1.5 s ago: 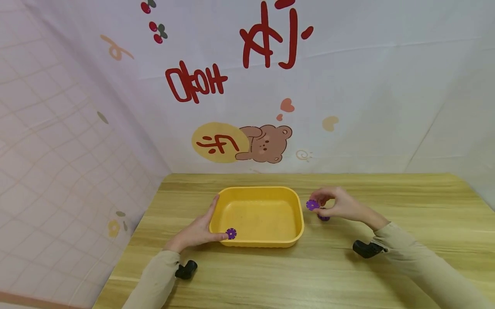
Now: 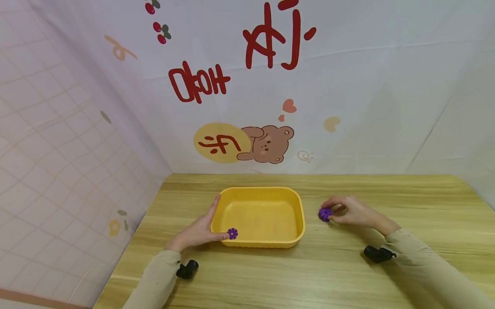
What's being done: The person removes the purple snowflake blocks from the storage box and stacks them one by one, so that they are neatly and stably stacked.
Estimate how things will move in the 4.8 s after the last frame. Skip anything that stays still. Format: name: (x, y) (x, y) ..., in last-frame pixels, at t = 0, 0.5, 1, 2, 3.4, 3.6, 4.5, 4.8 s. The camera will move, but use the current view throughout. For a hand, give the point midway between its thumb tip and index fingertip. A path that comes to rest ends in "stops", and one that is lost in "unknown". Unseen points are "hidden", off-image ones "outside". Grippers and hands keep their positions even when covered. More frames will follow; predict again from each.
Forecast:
right hand: (327, 215) (327, 216) (327, 215) (325, 216) (269, 212) (261, 216) (240, 219) (237, 224)

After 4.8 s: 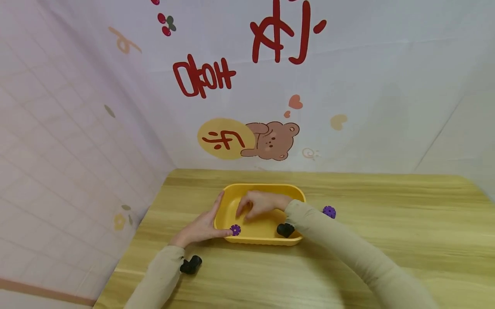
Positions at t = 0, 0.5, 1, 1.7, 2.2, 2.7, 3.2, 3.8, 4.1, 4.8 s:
purple snowflake block: (235, 230) (235, 230) (235, 229) (236, 227) (237, 212) (247, 195) (270, 200) (290, 203) (304, 206) (323, 204)
right hand: (240, 222) (235, 231) (235, 230) (236, 229) (238, 217) (248, 198) (270, 204) (291, 206) (304, 208) (325, 207)

